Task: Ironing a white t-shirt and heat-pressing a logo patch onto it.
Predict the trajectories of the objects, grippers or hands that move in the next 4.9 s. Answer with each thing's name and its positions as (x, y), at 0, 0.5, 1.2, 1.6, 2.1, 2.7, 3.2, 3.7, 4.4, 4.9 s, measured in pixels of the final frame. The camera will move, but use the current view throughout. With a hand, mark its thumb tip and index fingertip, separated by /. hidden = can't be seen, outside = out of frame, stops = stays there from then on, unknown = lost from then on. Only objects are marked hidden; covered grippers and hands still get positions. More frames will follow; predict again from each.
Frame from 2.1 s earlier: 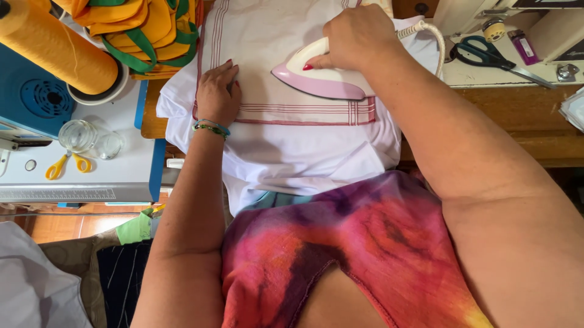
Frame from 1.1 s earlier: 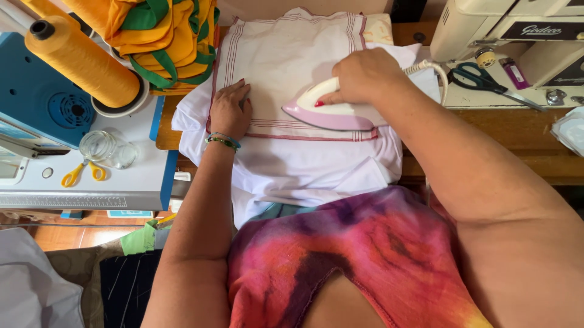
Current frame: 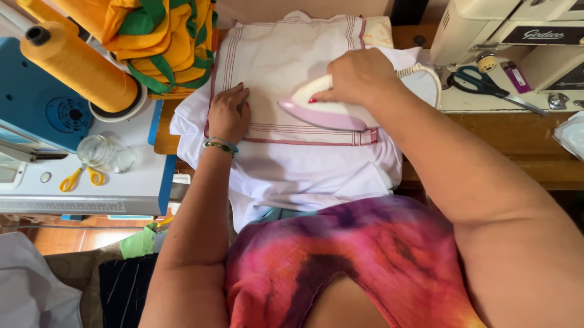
pink and white iron: (332, 107) (332, 121) (331, 108) (331, 101) (331, 86) (332, 89) (333, 90) (333, 97) (333, 119) (330, 105)
right hand: (312, 102)/(342, 85) (313, 115)/(339, 94) (313, 104)/(339, 84) (313, 97)/(342, 78) (312, 79)/(341, 61) (313, 84)/(342, 66) (312, 85)/(344, 67) (313, 92)/(342, 73) (312, 117)/(343, 99) (308, 101)/(341, 82)

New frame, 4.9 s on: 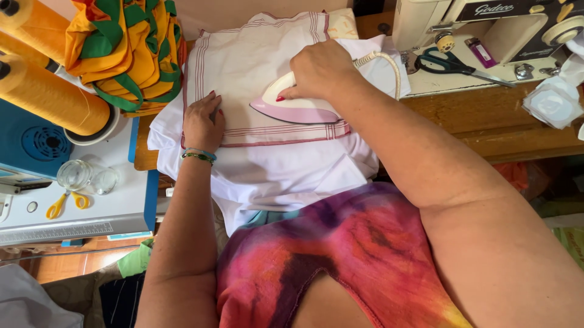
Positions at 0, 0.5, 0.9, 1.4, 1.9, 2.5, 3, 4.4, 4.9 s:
pink and white iron: (300, 102) (297, 89) (295, 88) (297, 102) (297, 114) (297, 115) (469, 73) (480, 86) (480, 86)
cream pressing cloth with red stripes: (260, 77) (260, 77) (260, 77) (260, 77) (260, 77) (260, 77) (260, 77) (300, 73) (459, 124)
left hand: (217, 112)/(220, 98) (216, 112)/(220, 97) (215, 112)/(218, 96) (215, 113)/(219, 97) (220, 112)/(220, 97) (215, 114)/(220, 99) (217, 112)/(221, 96) (321, 154)/(345, 147) (259, 211)/(270, 195)
right hand: (277, 101)/(308, 78) (276, 84)/(304, 63) (275, 83)/(303, 61) (278, 102)/(304, 79) (283, 111)/(301, 91) (281, 114)/(305, 90) (473, 95)/(500, 78) (399, 172)/(413, 131) (500, 116)/(511, 95)

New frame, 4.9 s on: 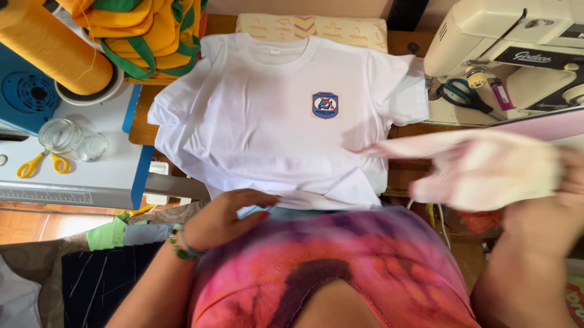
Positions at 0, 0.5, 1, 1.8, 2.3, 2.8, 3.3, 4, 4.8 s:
cream pressing cloth with red stripes: (484, 169) (460, 151) stops
white t-shirt with logo patch: (287, 123) (287, 123) (287, 123) (286, 123) (285, 145) (289, 148) (289, 147) (245, 213) (242, 257)
left hand: (266, 217)/(280, 202) (207, 211)/(213, 197) (193, 188)/(182, 171) (174, 188)/(176, 176) (167, 233)/(176, 214) (189, 237)/(194, 230) (190, 231)/(192, 224) (154, 221)/(149, 177) (231, 171)/(264, 176)
right hand: (520, 168)/(536, 150) (418, 186)/(410, 165) (406, 173)/(404, 169) (394, 189)/(396, 185) (407, 196)/(397, 196) (397, 202)/(384, 197) (402, 196)/(391, 188) (379, 125)/(372, 92) (280, 274)/(260, 267)

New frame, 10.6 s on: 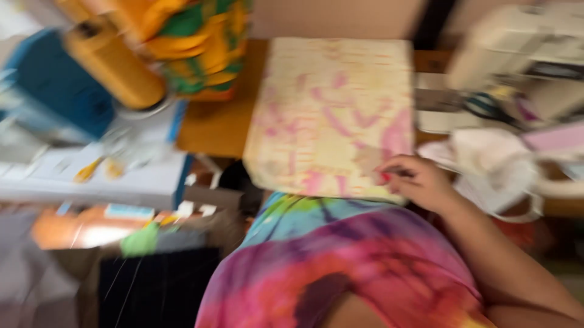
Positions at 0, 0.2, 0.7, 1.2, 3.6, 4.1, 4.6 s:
left hand: (57, 207)/(53, 189) (164, 200)/(168, 188) (371, 197)/(395, 157) (379, 184)/(395, 153) (371, 171)/(372, 143) (370, 173)/(372, 146) (357, 172)/(362, 145)
right hand: (391, 183)/(386, 170) (400, 198)/(393, 188) (481, 229)/(474, 219) outside unknown

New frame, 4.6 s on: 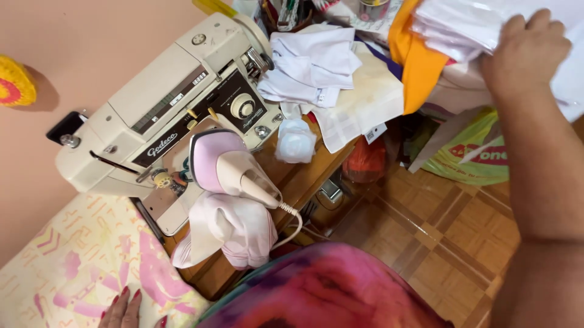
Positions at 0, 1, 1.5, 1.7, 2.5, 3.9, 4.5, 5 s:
folded white t-shirt in clear plastic bag: (484, 27) (217, 253) (113, 315) (120, 310) outside (91, 315) (101, 302) (123, 286)
left hand: (159, 316)/(137, 294) outside/(116, 321) outside outside outside outside (139, 305)/(146, 299) outside
right hand: (486, 52)/(518, 30) (200, 231)/(209, 217) (63, 280)/(54, 265) (97, 316)/(78, 297) (120, 279)/(105, 269) (107, 254)/(96, 248) (100, 269)/(90, 253) (106, 261)/(94, 248)

